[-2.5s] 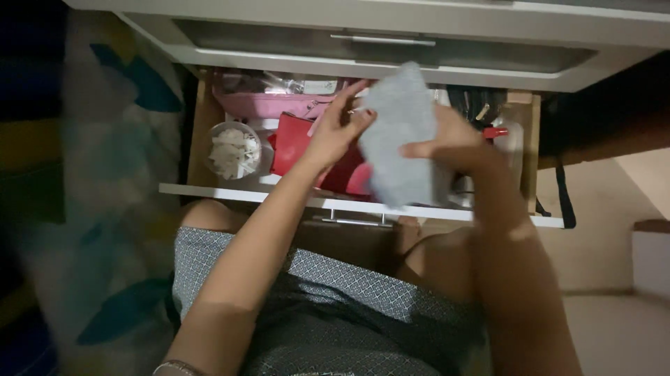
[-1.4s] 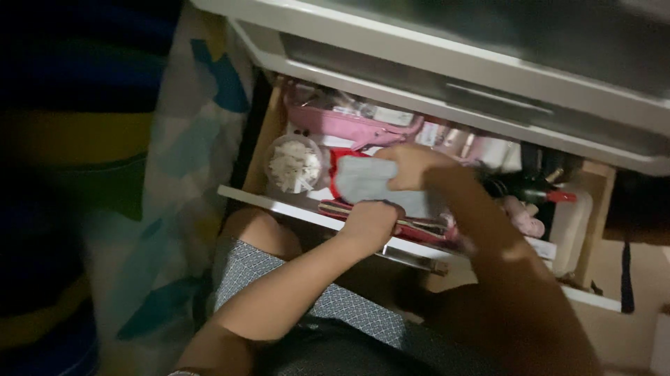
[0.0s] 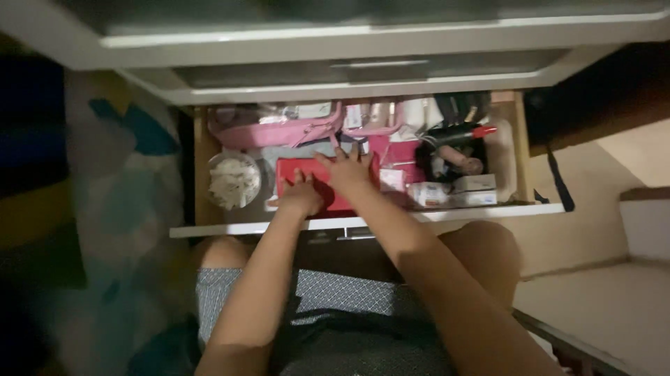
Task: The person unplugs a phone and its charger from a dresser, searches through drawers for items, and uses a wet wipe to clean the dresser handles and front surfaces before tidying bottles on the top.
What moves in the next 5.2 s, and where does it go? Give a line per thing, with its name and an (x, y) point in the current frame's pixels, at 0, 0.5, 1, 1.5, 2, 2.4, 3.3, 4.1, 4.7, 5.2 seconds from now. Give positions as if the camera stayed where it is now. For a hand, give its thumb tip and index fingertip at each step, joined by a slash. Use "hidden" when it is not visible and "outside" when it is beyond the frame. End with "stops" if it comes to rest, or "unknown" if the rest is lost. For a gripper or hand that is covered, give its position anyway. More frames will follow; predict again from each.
white dresser drawer: (372, 219) (372, 219) (368, 212) (368, 217) (364, 216) (364, 216) (329, 138) (295, 78) stops
left hand: (325, 198)/(309, 170) (323, 184)/(312, 166) (355, 227)/(357, 202) (363, 233)/(368, 215) (362, 229)/(368, 210) (363, 230)/(367, 210) (332, 175)/(327, 160) (287, 194)/(295, 177) (283, 167)/(278, 149) outside
right hand: (330, 183)/(315, 152) (387, 155)/(384, 143) (453, 121)/(449, 113) (411, 179)/(416, 179) (411, 191)/(414, 192) (425, 172)/(427, 173) (368, 167)/(359, 148) (360, 174)/(350, 148) (306, 183)/(306, 176) outside

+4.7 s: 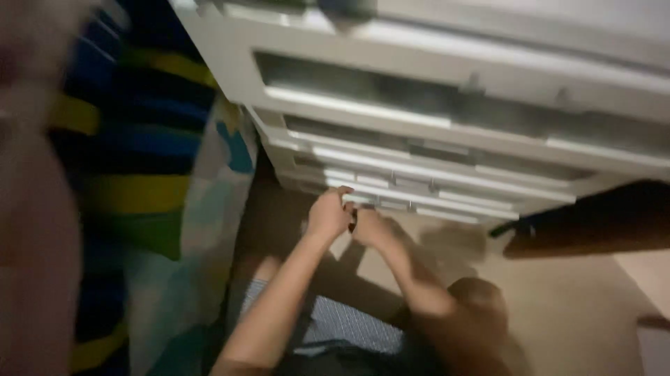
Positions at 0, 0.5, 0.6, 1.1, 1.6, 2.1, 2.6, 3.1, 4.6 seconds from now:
pink and blue wet wipes pack: hidden outside outside outside outside outside outside (285, 184) (393, 98)
left hand: (350, 202)/(349, 187) outside outside outside outside outside (137, 55)/(157, 43) (216, 193)/(230, 180) (347, 208)/(378, 115)
right hand: (352, 221)/(353, 216) (297, 26)/(290, 4) outside outside outside outside outside (279, 168)/(262, 154) (408, 162)/(393, 121)

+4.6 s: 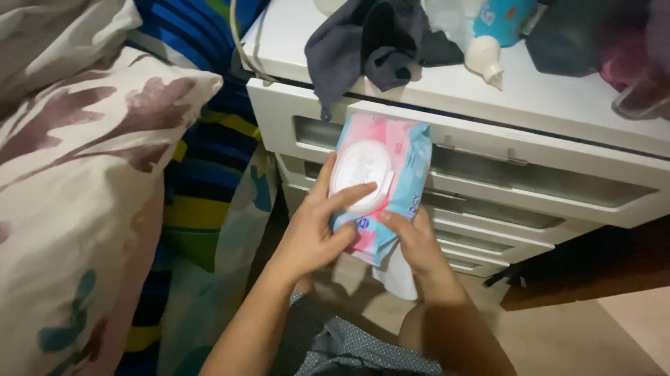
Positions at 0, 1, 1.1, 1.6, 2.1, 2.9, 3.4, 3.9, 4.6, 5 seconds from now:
pink and blue wet wipes pack: (379, 183) (299, 79) (299, 79) hidden hidden hidden hidden hidden hidden hidden
white wet wipe: (398, 274) (542, 214) (545, 203) (566, 217) (488, 201) (589, 235) (314, 172) (452, 219) (360, 224) (341, 218)
left hand: (352, 233)/(370, 187) (348, 234)/(350, 223) (349, 250)/(351, 239) (347, 258)/(350, 248) (349, 260)/(351, 249) (350, 266)/(354, 254) (348, 275)/(348, 265) (344, 271)/(346, 261) (332, 274)/(336, 263) (337, 279)/(339, 269)
right hand: (386, 217)/(378, 195) (506, 222)/(539, 209) (467, 200)/(502, 183) (482, 203)/(476, 203) (453, 204)/(453, 200) (497, 216)/(519, 214) (315, 193)/(314, 189) (433, 233)/(431, 217) (356, 238)/(359, 233) (339, 235)/(336, 227)

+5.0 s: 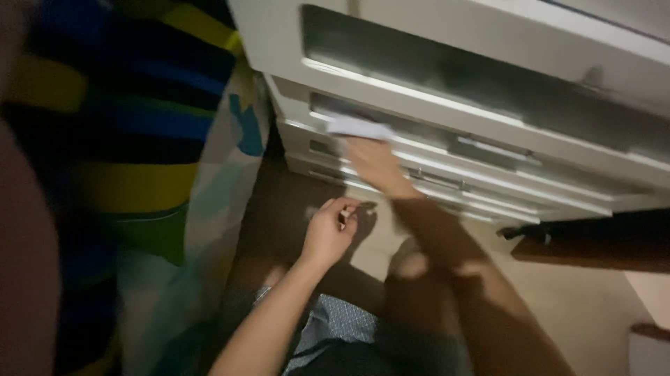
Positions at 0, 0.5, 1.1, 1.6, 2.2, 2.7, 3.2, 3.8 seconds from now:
white wet wipe: (358, 127) (591, 204) (536, 194) (446, 146) (531, 191) (604, 201) (618, 236) (315, 124)
left hand: (351, 216)/(355, 202) (355, 221)/(357, 205) (366, 219)/(371, 206) (363, 218)/(366, 205) (365, 223)/(368, 209) (355, 219)/(359, 206) (358, 227)/(361, 213) (340, 217)/(339, 206)
right hand: (354, 151)/(350, 140) (478, 170)/(489, 159) (523, 190)/(535, 182) (429, 152)/(430, 142) (466, 178)/(485, 166) (534, 188)/(564, 183) (492, 183)/(522, 170) (319, 159)/(312, 125)

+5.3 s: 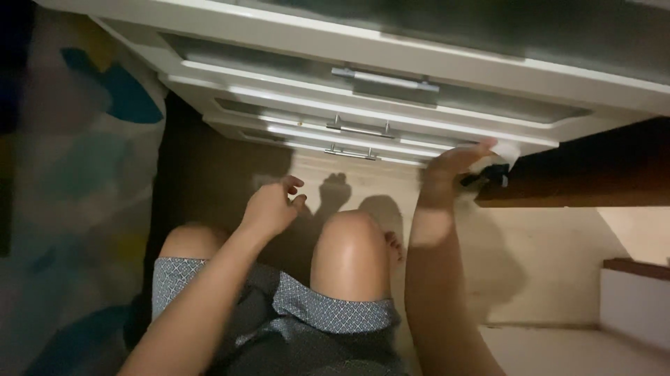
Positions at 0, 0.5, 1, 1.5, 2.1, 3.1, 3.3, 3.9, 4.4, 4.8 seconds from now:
white wet wipe: (502, 153) (464, 154) (303, 134) (347, 142) (262, 124) (405, 151) (433, 155) (450, 154) (464, 154) (439, 153)
left hand: (302, 199)/(298, 183) (296, 198)/(292, 183) (283, 195)/(282, 180) (277, 200)/(276, 184) (280, 198)/(280, 184) (298, 195)/(298, 181) (301, 192)/(302, 178) stops
right hand: (472, 132)/(491, 128) (441, 152)/(458, 137) (311, 149)/(297, 131) (360, 152)/(345, 139) (277, 144)/(264, 136) (421, 152)/(416, 144) (436, 158)/(443, 151) (451, 158)/(457, 152) (465, 155)/(469, 154) (490, 152)/(490, 150)

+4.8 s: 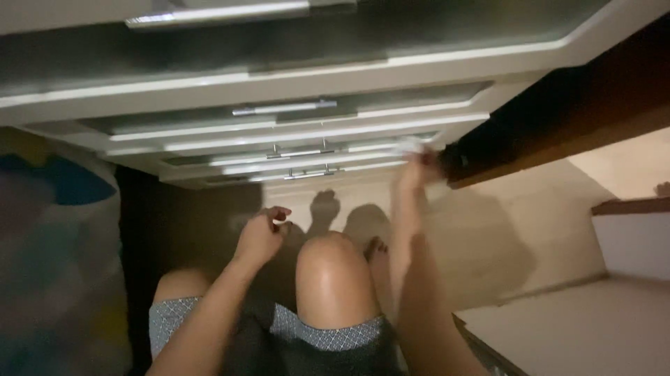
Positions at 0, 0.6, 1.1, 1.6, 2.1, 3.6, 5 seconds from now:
white wet wipe: (412, 147) (427, 130) (440, 150) (460, 174) (353, 162) hidden hidden
left hand: (288, 224)/(286, 211) (286, 223)/(284, 211) (278, 226)/(277, 214) (266, 237)/(263, 223) (259, 242)/(258, 226) (256, 233)/(254, 220) (295, 239)/(298, 225)
right hand: (460, 133)/(460, 131) (426, 130)/(435, 132) (440, 145)/(446, 143) (441, 151)/(444, 147) (359, 166)/(357, 162) (277, 167)/(274, 164) (334, 172)/(332, 171)

